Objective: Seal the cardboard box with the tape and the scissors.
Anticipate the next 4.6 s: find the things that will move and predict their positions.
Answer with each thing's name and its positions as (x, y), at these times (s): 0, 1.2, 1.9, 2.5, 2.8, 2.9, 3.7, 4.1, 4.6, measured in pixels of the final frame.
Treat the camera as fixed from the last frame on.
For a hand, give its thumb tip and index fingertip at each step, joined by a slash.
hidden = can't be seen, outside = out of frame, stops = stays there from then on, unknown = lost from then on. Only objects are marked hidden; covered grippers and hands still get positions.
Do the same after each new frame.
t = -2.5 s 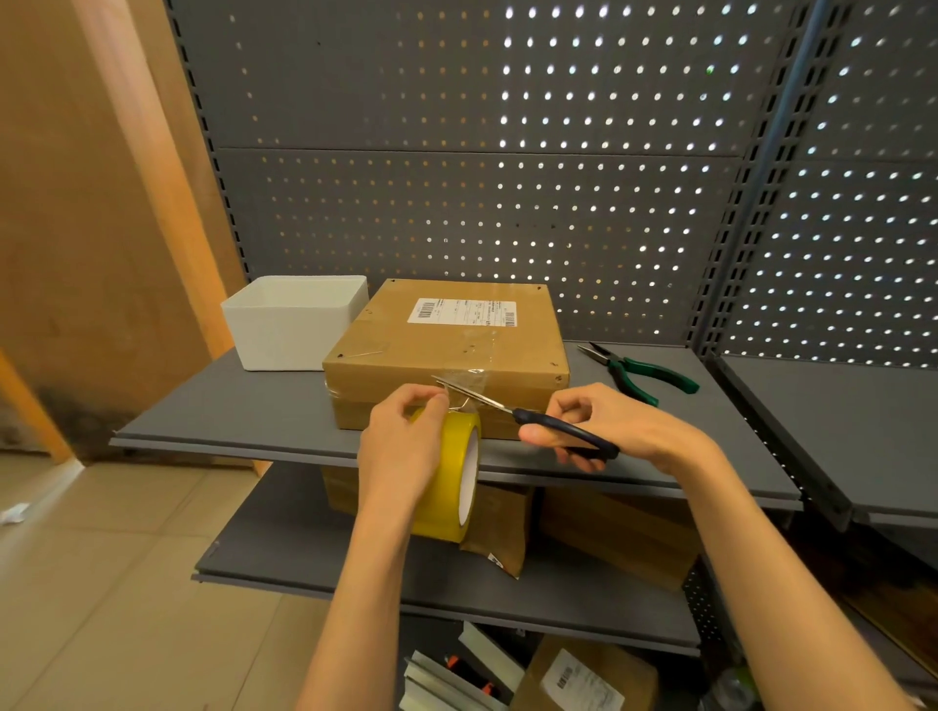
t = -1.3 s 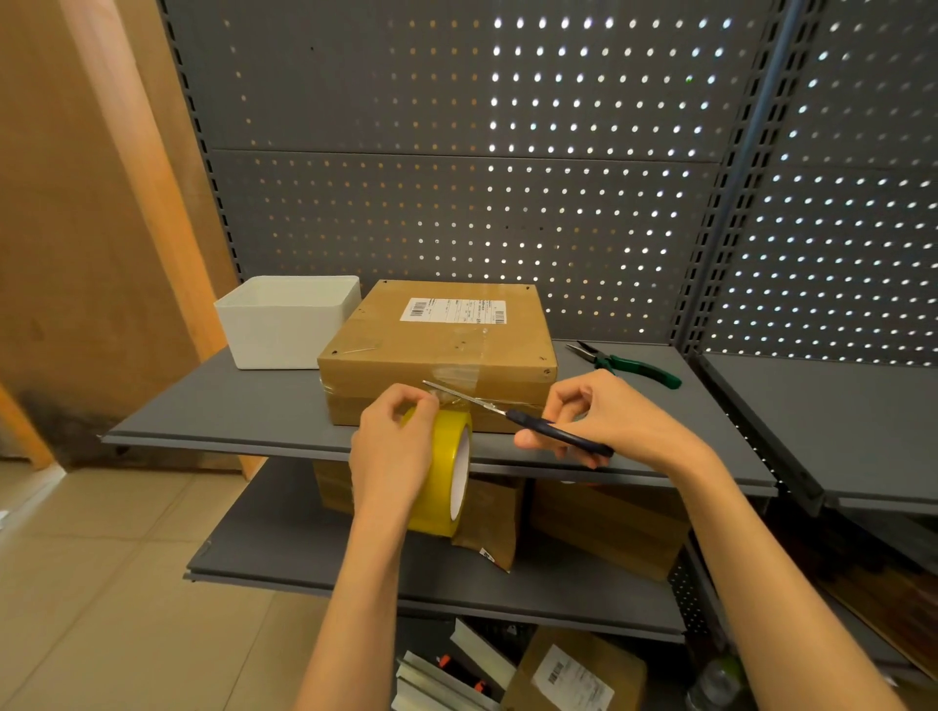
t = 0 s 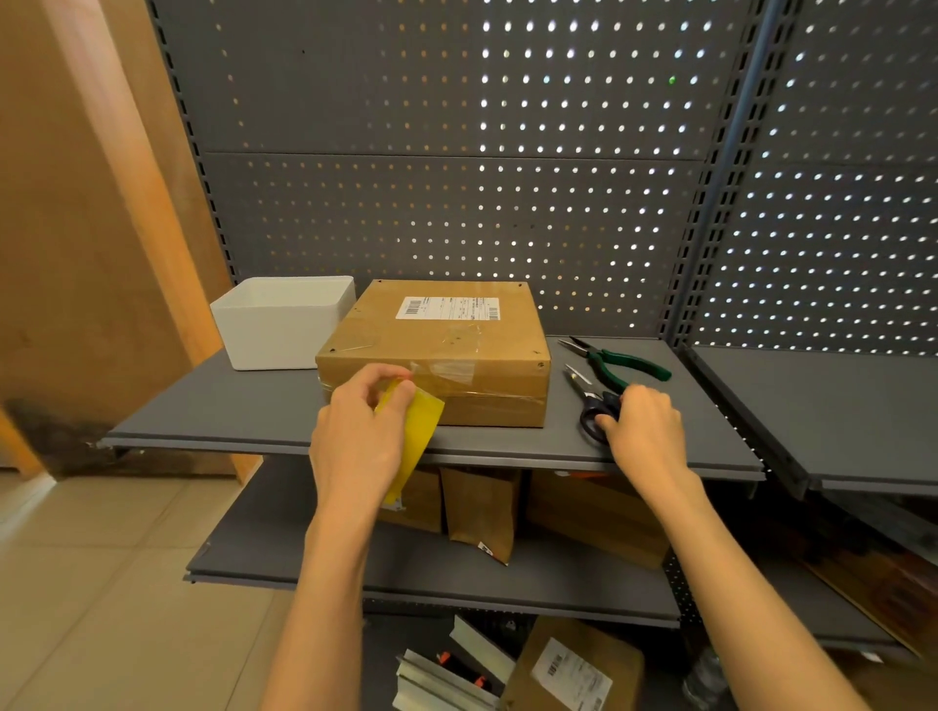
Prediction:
yellowish roll of packing tape: (402, 437) (328, 374) (221, 369) (245, 389) stops
black-handled scissors: (594, 405) hidden (612, 420) stops
left hand: (404, 372)/(412, 366) (336, 356)/(323, 330) (229, 372)/(234, 348) (274, 376)/(277, 350) (330, 341)/(348, 330) (362, 339)/(383, 323) (448, 347)/(455, 320) (458, 334)/(471, 314) (453, 328)/(466, 311)
right hand: (600, 409)/(620, 405) (542, 319)/(541, 316) (392, 326)/(402, 315) (419, 343)/(429, 332) (484, 338)/(493, 333) (491, 331)/(497, 341) (466, 338)/(457, 328) (449, 323)/(447, 329) (467, 323)/(461, 325)

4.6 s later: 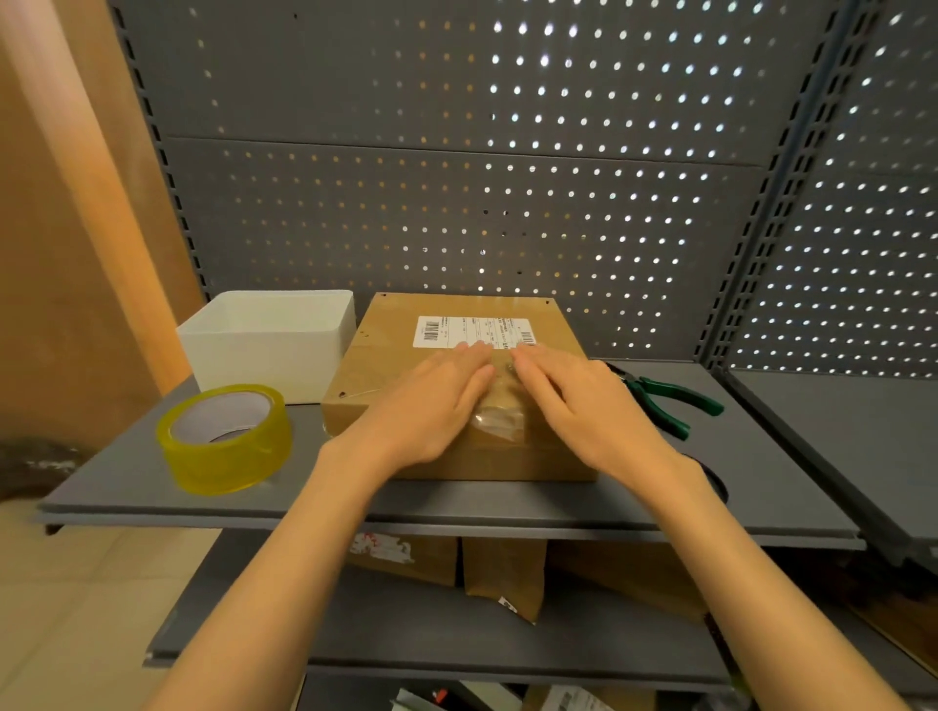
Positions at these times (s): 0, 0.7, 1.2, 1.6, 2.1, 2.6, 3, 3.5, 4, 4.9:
yellowish roll of packing tape: (224, 438) (224, 438) (224, 438) (224, 438) (224, 438) (224, 438) (224, 435) (238, 389) (369, 416) (626, 485)
left hand: (497, 368)/(506, 343) (492, 427)/(474, 393) (486, 418)/(490, 364) (474, 435)/(473, 393) (325, 413)/(307, 414) (175, 451)/(162, 433) (236, 464)/(234, 441) (254, 380)/(243, 388) (398, 376)/(406, 387) (687, 437)/(664, 442)
right hand: (514, 363)/(499, 361) (496, 420)/(491, 358) (493, 415)/(485, 372) (504, 428)/(517, 387) (481, 396)/(486, 365) (289, 383)/(301, 365) (250, 383)/(266, 364) (262, 362)/(259, 345) (402, 348)/(390, 330) (636, 399)/(632, 398)

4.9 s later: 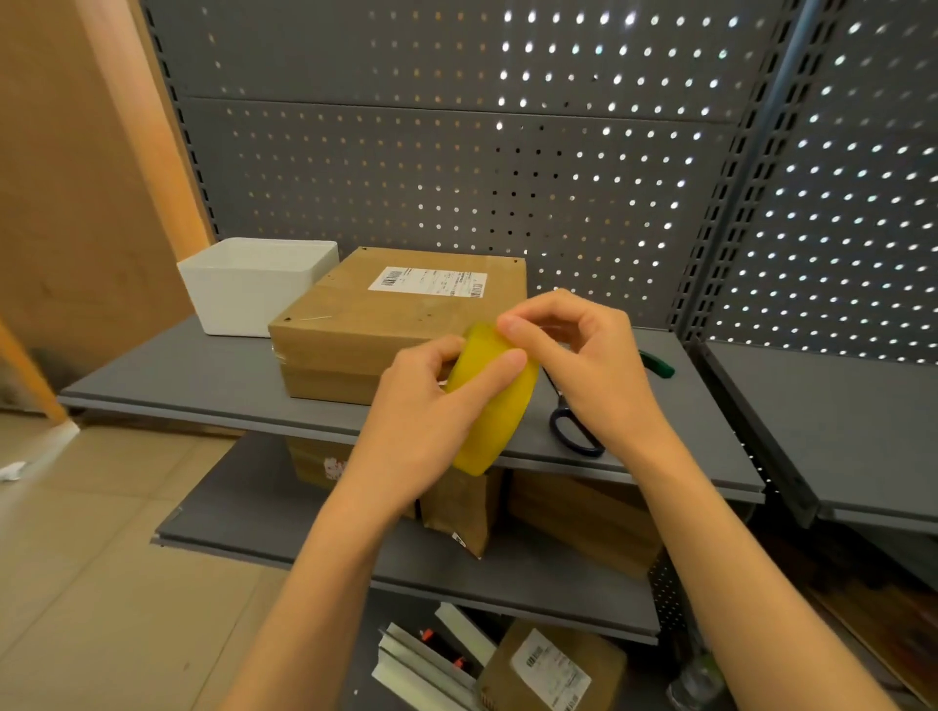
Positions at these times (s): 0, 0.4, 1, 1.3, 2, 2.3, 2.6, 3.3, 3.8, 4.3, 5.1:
yellowish roll of packing tape: (488, 399) (544, 426) (532, 430) (481, 420) (495, 414) (489, 410) (494, 415) (494, 406) (484, 436) (480, 450) (479, 467)
left hand: (521, 350)/(518, 361) (581, 395)/(573, 387) (560, 382)/(558, 391) (509, 342)/(515, 371) (513, 337)/(524, 365) (510, 330)/(522, 354) (513, 333)/(526, 359) (513, 335)/(525, 359) (502, 366)/(517, 388) (500, 376)/(517, 406) (498, 394)/(513, 415)
right hand: (501, 322)/(495, 320) (546, 358)/(528, 354) (535, 336)/(537, 338) (488, 288)/(493, 292) (490, 301)/(493, 302) (488, 299)/(490, 299) (489, 310)/(490, 305) (485, 298)/(462, 321) (477, 334)/(465, 311) (474, 335)/(465, 304) (473, 330)/(465, 302)

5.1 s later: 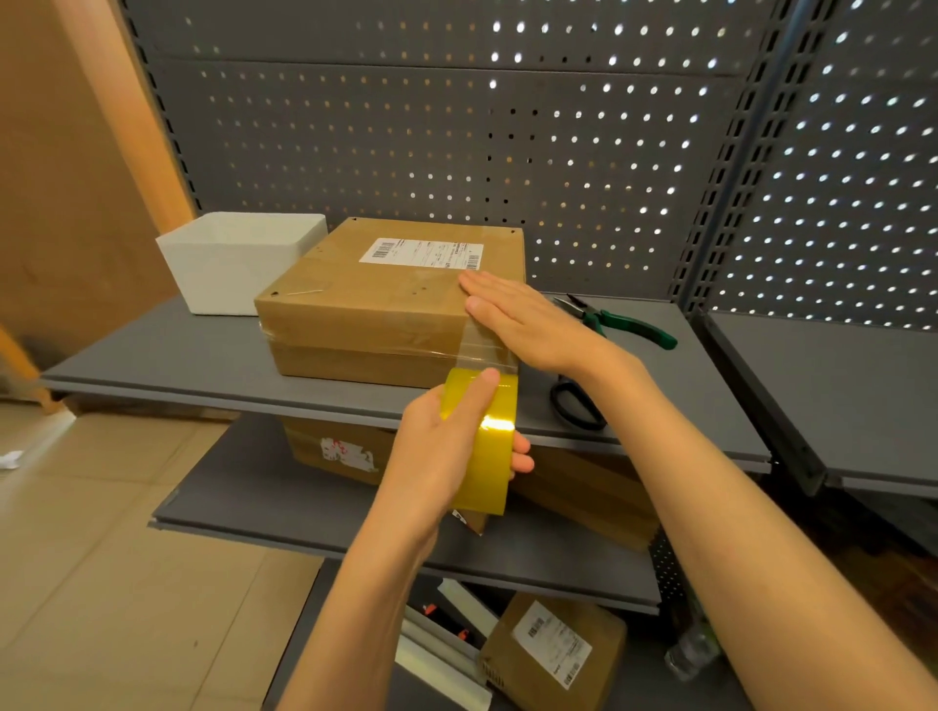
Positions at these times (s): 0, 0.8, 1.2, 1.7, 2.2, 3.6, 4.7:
yellowish roll of packing tape: (478, 441) (473, 453) (470, 452) (467, 445) (463, 443) (456, 432) (453, 433)
black-handled scissors: (575, 399) (575, 399) (575, 399) (575, 399) (581, 381) (595, 404) (557, 382)
left hand: (497, 364)/(512, 387) (494, 365)/(464, 383) (495, 355)/(469, 354) (479, 350)/(467, 357) (478, 347)/(480, 355) (471, 337)/(480, 346) (469, 338)/(479, 347)
right hand: (469, 301)/(461, 272) (471, 296)/(461, 271) (471, 295)/(464, 268) (568, 332)/(574, 333) (585, 376)/(612, 393) (583, 434)/(607, 408) (552, 402)/(564, 401)

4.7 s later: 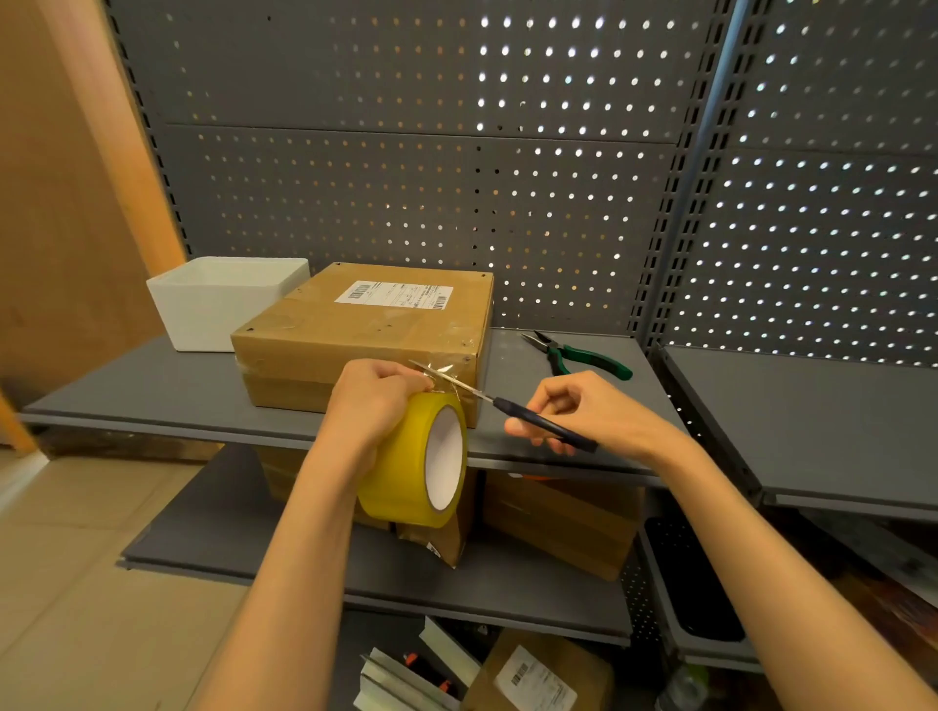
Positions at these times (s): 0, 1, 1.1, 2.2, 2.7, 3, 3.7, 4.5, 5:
yellowish roll of packing tape: (415, 457) (408, 471) (410, 478) (376, 447) (356, 424) (323, 383) (143, 331) (161, 370) (161, 370)
black-handled scissors: (509, 408) (503, 421) (500, 426) (541, 399) (530, 410) (529, 424) stops
left hand: (431, 370)/(439, 377) (431, 375)/(403, 408) (429, 385)/(407, 415) (387, 381)/(384, 407) (353, 358)/(371, 392) (321, 320)/(328, 359) (155, 314)/(150, 322) (201, 316)/(210, 315) (349, 309)/(364, 297)
right hand: (504, 426)/(519, 427) (500, 442)/(522, 440) (496, 448)/(519, 444) (542, 403)/(557, 405) (532, 407)/(552, 401) (521, 368)/(535, 363) (337, 272)/(364, 271) (300, 305)/(328, 303) (448, 292)/(453, 326)

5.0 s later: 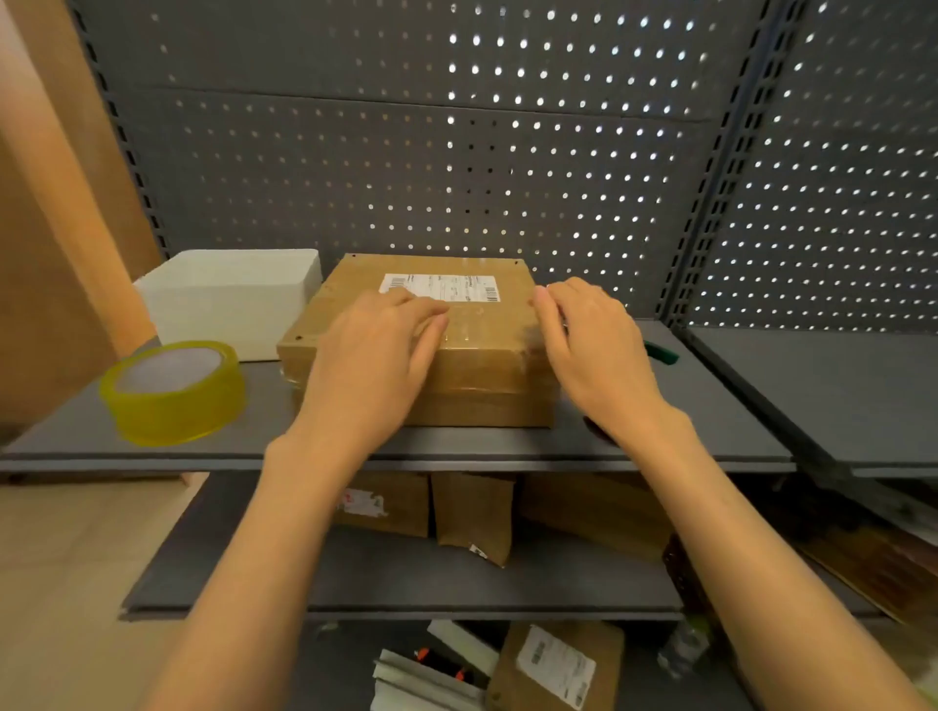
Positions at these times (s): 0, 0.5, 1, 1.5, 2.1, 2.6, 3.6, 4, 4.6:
left hand: (441, 311)/(444, 295) (552, 345)/(540, 317) (539, 334)/(536, 330) (537, 323)/(531, 304) (526, 326)/(532, 309) (524, 371)/(528, 321) (520, 357)/(534, 320) (519, 372)/(528, 328) (334, 317)/(265, 300)
right hand: (542, 287)/(541, 323) (554, 347)/(526, 326) (558, 313)/(533, 313) (554, 332)/(529, 305) (568, 331)/(540, 313) (539, 378)/(540, 319) (541, 360)/(539, 314) (545, 361)/(539, 306) (536, 317)/(541, 331)

